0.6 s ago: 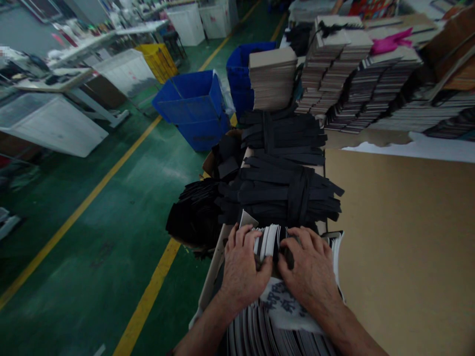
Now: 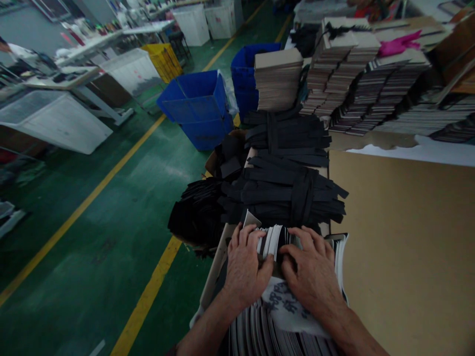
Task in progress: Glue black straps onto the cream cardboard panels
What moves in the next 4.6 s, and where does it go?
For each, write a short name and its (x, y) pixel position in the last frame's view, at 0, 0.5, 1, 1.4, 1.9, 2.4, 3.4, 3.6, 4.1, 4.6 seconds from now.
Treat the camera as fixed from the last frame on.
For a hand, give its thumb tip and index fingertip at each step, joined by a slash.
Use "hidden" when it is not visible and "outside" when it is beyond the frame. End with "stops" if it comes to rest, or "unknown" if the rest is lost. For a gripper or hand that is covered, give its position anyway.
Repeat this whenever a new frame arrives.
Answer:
right hand: (288, 256)/(282, 256) (282, 252)/(282, 255) (285, 254)/(279, 254) (279, 251)/(280, 252) (283, 253)/(275, 254) (276, 249)/(275, 252) (282, 252)/(274, 252) (282, 253)/(274, 251) (273, 247)/(273, 250) (280, 251)/(272, 251)

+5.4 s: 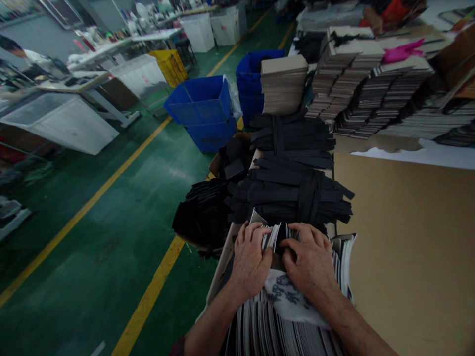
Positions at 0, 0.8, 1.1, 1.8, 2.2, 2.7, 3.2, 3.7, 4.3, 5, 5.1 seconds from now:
stack of black and white panels: (283, 241) (281, 242) (279, 242) (285, 246) (291, 247) (286, 244) (283, 243) (284, 243) (284, 243) (281, 242) (280, 242)
left hand: (264, 249)/(270, 233) (262, 249)/(269, 232) (261, 247)/(267, 231) (269, 252)/(275, 234) (273, 253)/(278, 235) (270, 249)/(275, 235) (266, 250)/(273, 233) (268, 248)/(273, 234) (266, 249)/(271, 233) (260, 245)/(266, 231) (260, 245)/(266, 231)
right hand: (290, 249)/(281, 248) (285, 246)/(282, 239) (280, 245)/(277, 244) (292, 250)/(283, 241) (295, 252)/(288, 251) (282, 243)/(285, 248) (284, 243)/(285, 245) (288, 246)/(280, 246) (288, 245)/(279, 243) (271, 238)/(276, 243) (272, 238)/(277, 244)

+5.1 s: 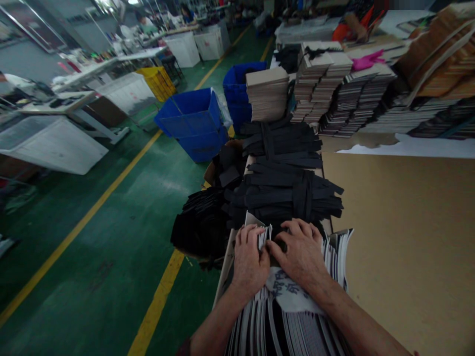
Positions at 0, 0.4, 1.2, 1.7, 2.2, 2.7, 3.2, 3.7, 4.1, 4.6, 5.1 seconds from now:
right hand: (271, 240)/(277, 245) (278, 246)/(272, 247) (282, 247)/(273, 247) (272, 244)/(271, 246) (271, 243)/(272, 246) (268, 242)/(272, 246) (277, 243)/(273, 234) (275, 246)/(272, 248) (271, 242)/(272, 247) (272, 244)/(272, 247) (266, 244)/(271, 247)

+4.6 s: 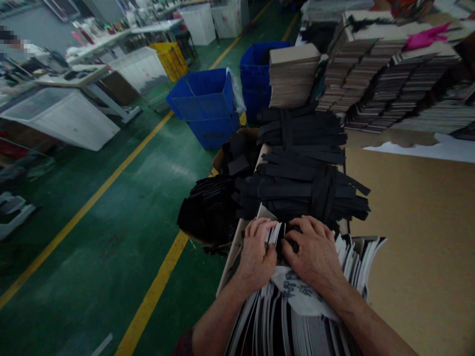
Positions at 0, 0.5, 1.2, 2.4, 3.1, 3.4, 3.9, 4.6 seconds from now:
stack of black and white panels: (292, 240) (291, 240) (291, 241) (319, 260) (318, 258) (317, 257) (314, 254) (314, 254)
left hand: (267, 246)/(277, 225) (267, 245)/(276, 225) (267, 248)/(277, 225) (295, 264)/(304, 241) (293, 262)/(301, 239) (290, 262)/(300, 239) (291, 260)/(299, 238) (285, 259)/(297, 237)
right hand: (287, 239)/(285, 242) (280, 238)/(284, 242) (289, 243)/(278, 242) (320, 263)/(306, 261) (306, 257)/(305, 259) (312, 257)/(308, 250) (309, 256)/(300, 255) (306, 254)/(299, 254)

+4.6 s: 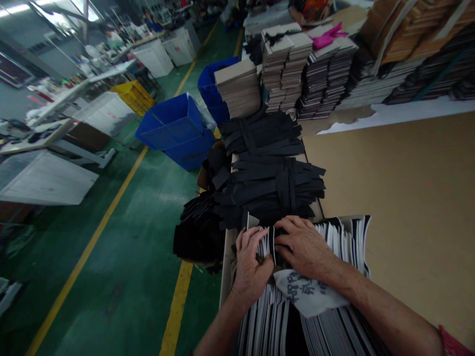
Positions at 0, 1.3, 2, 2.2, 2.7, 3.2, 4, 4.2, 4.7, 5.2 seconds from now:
right hand: (279, 246)/(275, 248) (282, 242)/(279, 245) (282, 242)/(278, 245) (281, 241)/(277, 245) (275, 241)/(277, 239) (279, 243)/(273, 242) (273, 241)/(274, 244) (274, 240)/(274, 243) (276, 241)/(272, 242) (270, 236)/(272, 240)

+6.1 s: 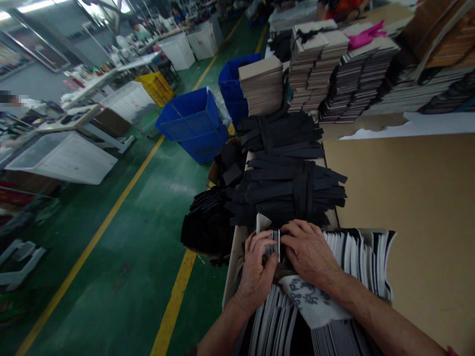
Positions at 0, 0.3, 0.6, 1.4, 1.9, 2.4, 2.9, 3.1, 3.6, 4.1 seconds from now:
stack of black and white panels: (298, 249) (298, 247) (298, 246) (294, 244) (291, 243) (290, 243) (290, 244) stops
left hand: (271, 256)/(277, 246) (268, 255)/(274, 242) (264, 256)/(273, 242) (259, 252)/(266, 243) (257, 251)/(263, 241) (256, 251)/(262, 241) (256, 250)/(261, 240) (256, 250)/(262, 240) (259, 252)/(264, 241) (264, 256)/(269, 248)
right hand: (288, 244)/(280, 246) (286, 245)/(279, 247) (284, 245)/(280, 248) (275, 242)/(276, 248) (272, 242)/(272, 248) (273, 241)/(272, 249) (276, 239)/(273, 241) (278, 240)/(268, 236) (277, 241)/(275, 234) (284, 245)/(276, 247)

